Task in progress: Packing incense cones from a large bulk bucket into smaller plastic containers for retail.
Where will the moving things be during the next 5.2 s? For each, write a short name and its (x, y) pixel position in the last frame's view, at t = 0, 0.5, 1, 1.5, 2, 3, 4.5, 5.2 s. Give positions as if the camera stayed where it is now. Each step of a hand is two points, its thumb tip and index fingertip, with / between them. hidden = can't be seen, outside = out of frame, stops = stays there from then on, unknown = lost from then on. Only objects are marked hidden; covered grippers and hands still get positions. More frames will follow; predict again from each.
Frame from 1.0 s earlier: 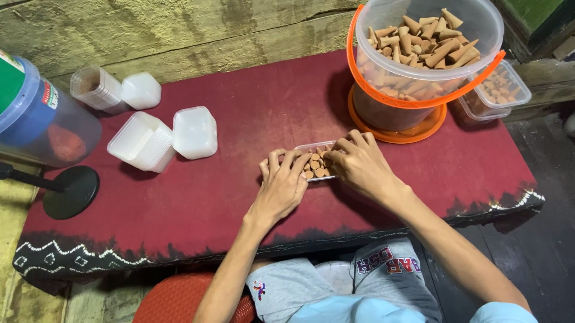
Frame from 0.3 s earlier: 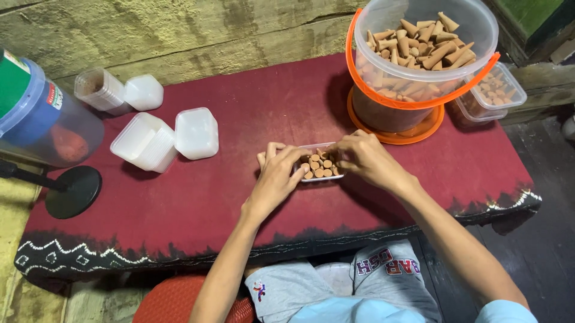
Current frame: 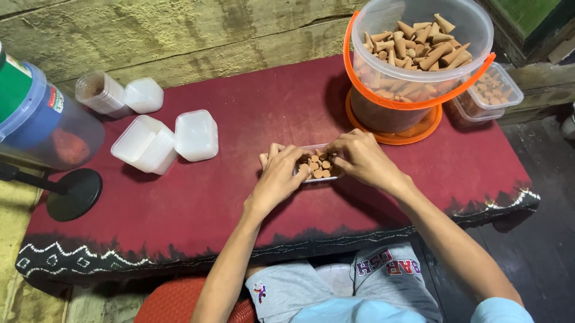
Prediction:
right hand: (334, 162)/(330, 157) (323, 165)/(328, 159) (325, 173)/(332, 164) (322, 170)/(330, 164) (322, 172)/(322, 161) (334, 169)/(339, 162) (331, 165)/(336, 161) (332, 162)/(334, 160)

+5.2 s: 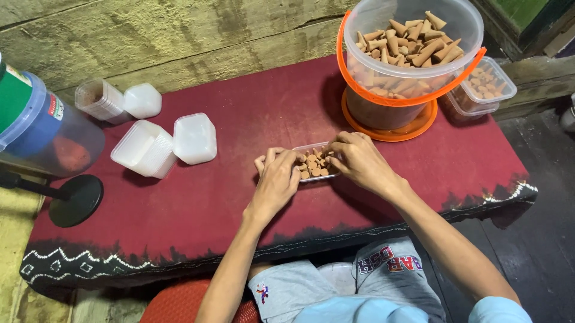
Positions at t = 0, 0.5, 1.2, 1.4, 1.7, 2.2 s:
left hand: (295, 170)/(302, 164) (304, 171)/(309, 161) (300, 163)/(305, 156) (306, 170)/(306, 160) stops

